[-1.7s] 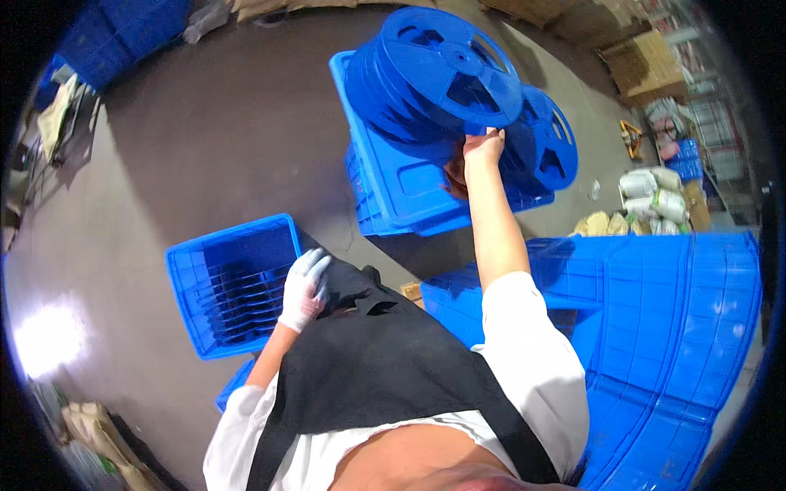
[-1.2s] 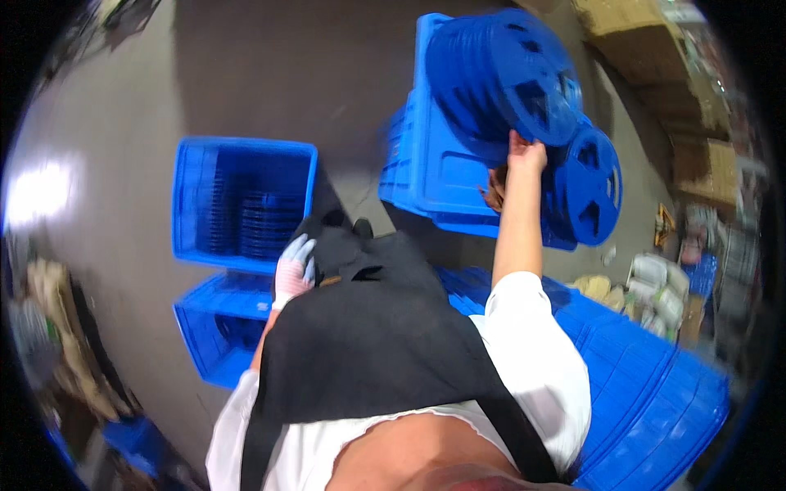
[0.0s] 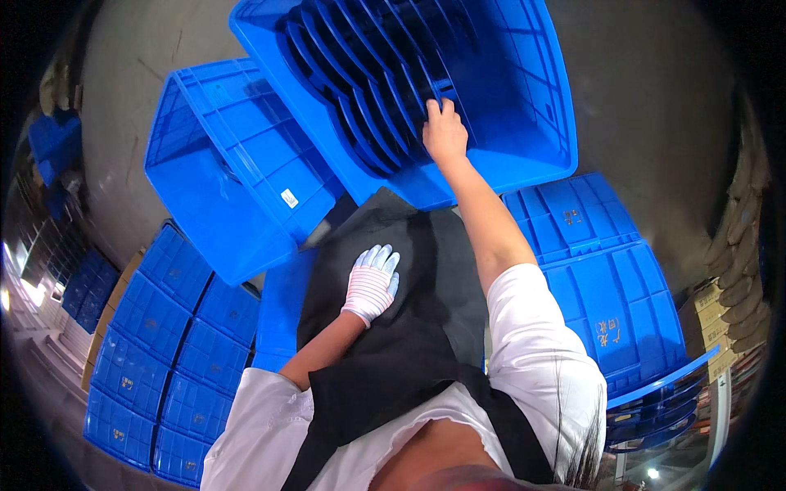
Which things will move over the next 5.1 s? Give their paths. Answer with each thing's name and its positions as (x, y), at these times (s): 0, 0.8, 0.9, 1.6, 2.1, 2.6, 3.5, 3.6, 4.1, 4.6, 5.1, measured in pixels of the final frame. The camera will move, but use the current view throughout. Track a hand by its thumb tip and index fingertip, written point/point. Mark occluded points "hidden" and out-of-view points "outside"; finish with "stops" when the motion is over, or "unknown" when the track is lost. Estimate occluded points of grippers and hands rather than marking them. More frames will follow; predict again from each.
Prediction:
bunch of blue plastic reels: (424, 104) (593, 412) (582, 476) outside (312, 463) (321, 445) (341, 447) (342, 446) (347, 425) (347, 416) (343, 410)
left hand: (396, 276)/(395, 255) (406, 249)/(412, 231) (412, 247)/(422, 230) (528, 422)/(541, 426) (396, 444)/(393, 449) (375, 405)/(366, 401) (368, 402)/(366, 399) (368, 402)/(365, 400) (383, 421)/(383, 422) (385, 414)/(383, 415) (391, 417)/(387, 419)
right hand: (427, 124)/(431, 98) (576, 444)/(579, 440) outside/(550, 487) outside (279, 477)/(275, 474) (288, 457)/(285, 449) (325, 455)/(317, 451) (333, 452)/(323, 447) (334, 431)/(327, 429) (343, 412)/(337, 408) (377, 409)/(368, 419)

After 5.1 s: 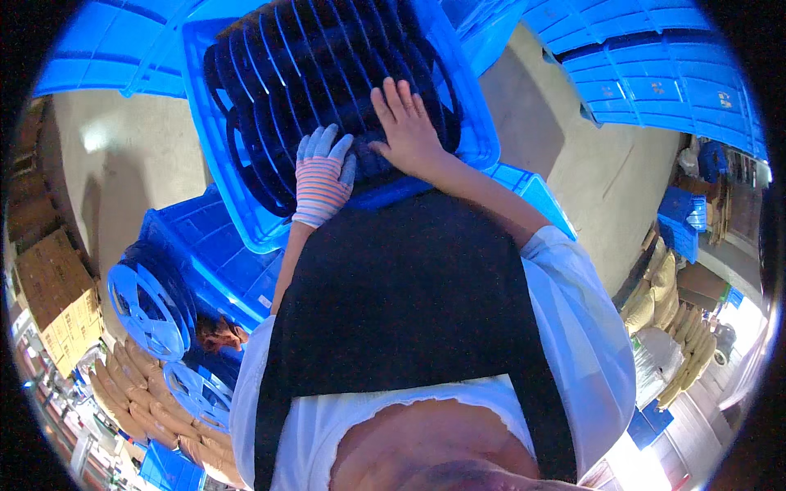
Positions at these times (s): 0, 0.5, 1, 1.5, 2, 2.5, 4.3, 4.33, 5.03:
left hand: (352, 160)/(351, 138) (250, 206)/(225, 193) (236, 213)/(217, 207) (230, 215)/(214, 208) (233, 215)/(220, 208) (239, 209)/(230, 202) (241, 204)/(238, 196) stops
right hand: (373, 143)/(375, 93) (376, 82)/(389, 39) (496, 79)/(513, 50) (481, 103)/(494, 79) (480, 105)/(486, 89) (476, 107)/(492, 91) (415, 93)/(420, 81) (413, 92)/(420, 80) (401, 96)/(386, 92)

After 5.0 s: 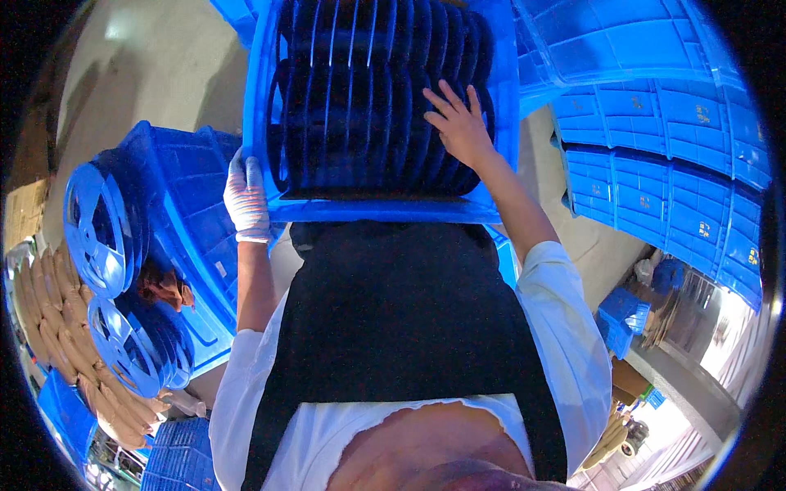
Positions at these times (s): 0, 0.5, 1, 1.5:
right hand: (442, 128)/(431, 119) (411, 120)/(404, 108) (404, 115)/(382, 101) (358, 113)/(370, 100)

